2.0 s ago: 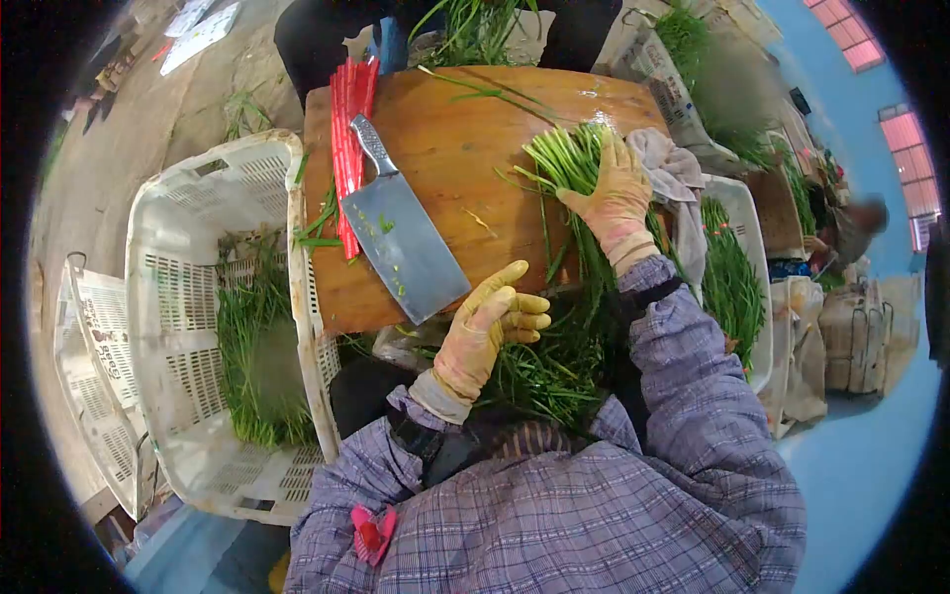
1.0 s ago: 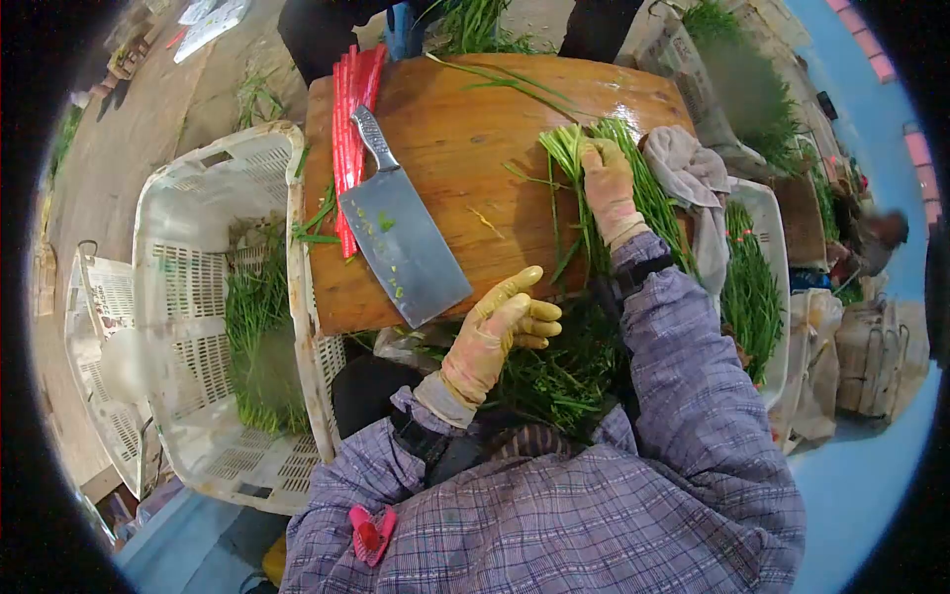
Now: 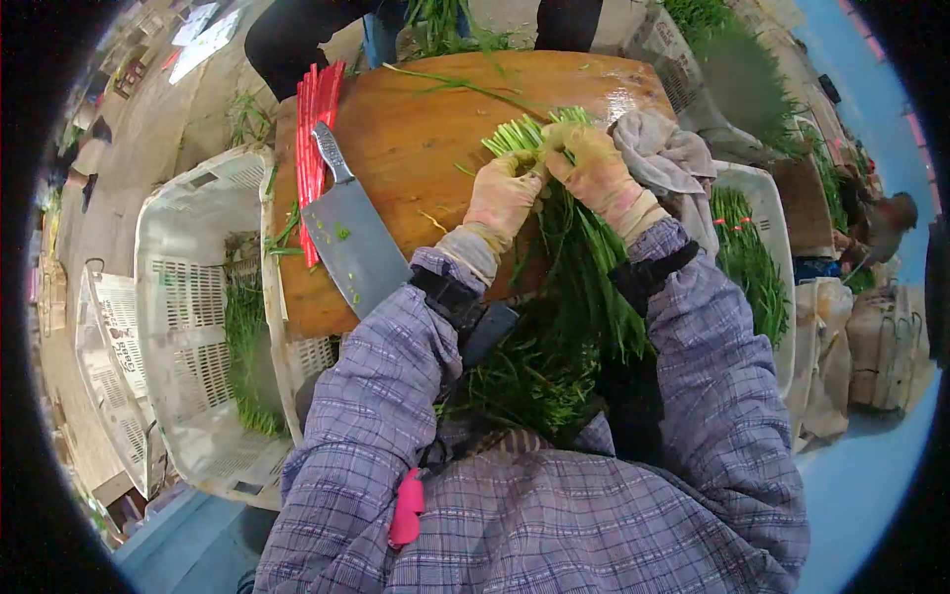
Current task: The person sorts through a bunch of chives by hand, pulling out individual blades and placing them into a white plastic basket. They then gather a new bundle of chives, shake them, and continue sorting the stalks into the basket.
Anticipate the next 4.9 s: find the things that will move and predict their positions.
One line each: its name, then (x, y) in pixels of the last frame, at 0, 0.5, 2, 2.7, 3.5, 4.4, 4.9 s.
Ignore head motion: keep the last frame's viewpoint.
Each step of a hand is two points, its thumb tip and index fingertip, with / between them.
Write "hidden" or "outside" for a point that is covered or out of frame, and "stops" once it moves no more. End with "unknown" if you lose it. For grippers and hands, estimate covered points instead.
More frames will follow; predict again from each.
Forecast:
bunch of cleaned chives with pale aligned stems: (574, 215) (578, 213) (603, 235) (602, 179) (596, 192) stops
left hand: (544, 167)/(546, 161) (544, 175)/(551, 183) (543, 192)/(486, 178) (598, 170)/(552, 129) (224, 416)/(220, 408) (314, 371)/(296, 377) (321, 370)/(306, 358)
right hand: (545, 155)/(547, 146) (568, 140)/(571, 136) (620, 171)/(633, 152) (608, 151)/(611, 148) (438, 235)/(434, 207) stops

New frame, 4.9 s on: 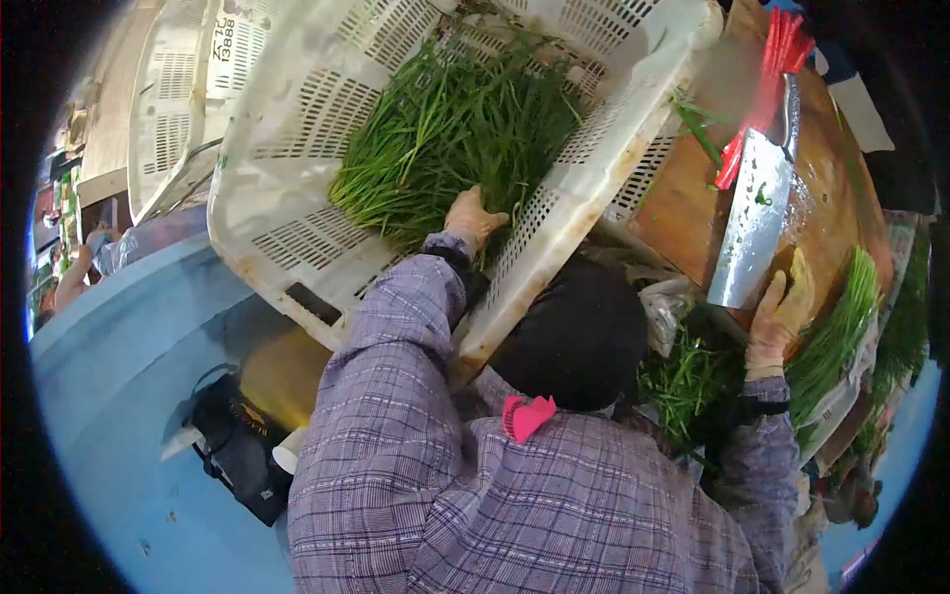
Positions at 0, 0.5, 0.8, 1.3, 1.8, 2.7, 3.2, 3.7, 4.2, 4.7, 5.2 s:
left hand: (509, 220)/(491, 189) (515, 212)/(481, 193) (532, 205)/(506, 189) (531, 200)/(499, 202) (531, 193)/(517, 205) (525, 214)/(532, 213) (468, 194)/(474, 186) (511, 217)/(485, 191) (490, 200)/(477, 184) (479, 192)/(471, 185) (543, 189)/(537, 198)

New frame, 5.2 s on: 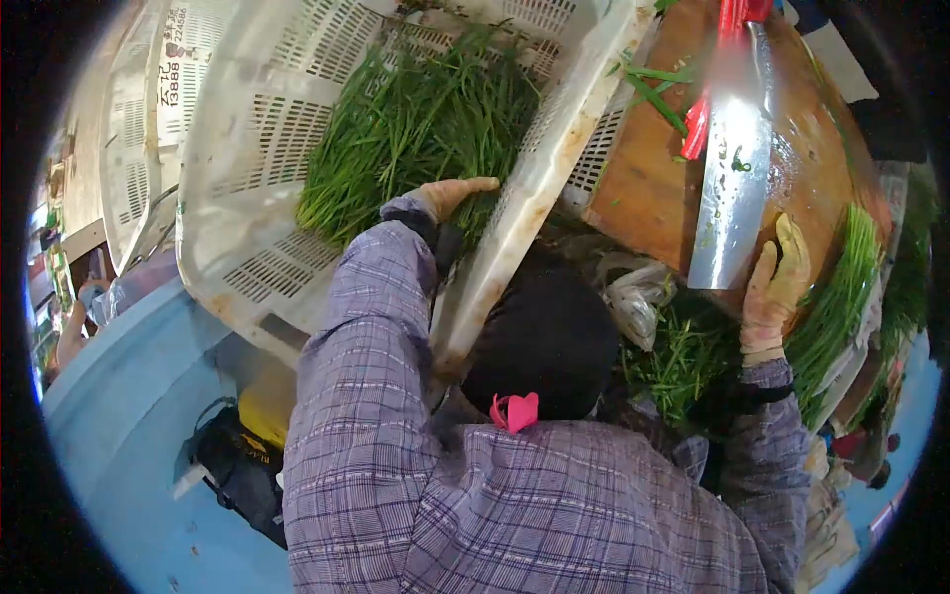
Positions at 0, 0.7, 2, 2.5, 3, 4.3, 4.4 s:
bundle of untrimmed leafy chives: (475, 141) (449, 135) hidden hidden hidden hidden hidden
left hand: (499, 184)/(498, 194) (445, 176)/(447, 173) unknown
right hand: (773, 242)/(783, 218) (773, 242)/(783, 219) (647, 534)/(743, 434) (462, 310)/(455, 267) unknown

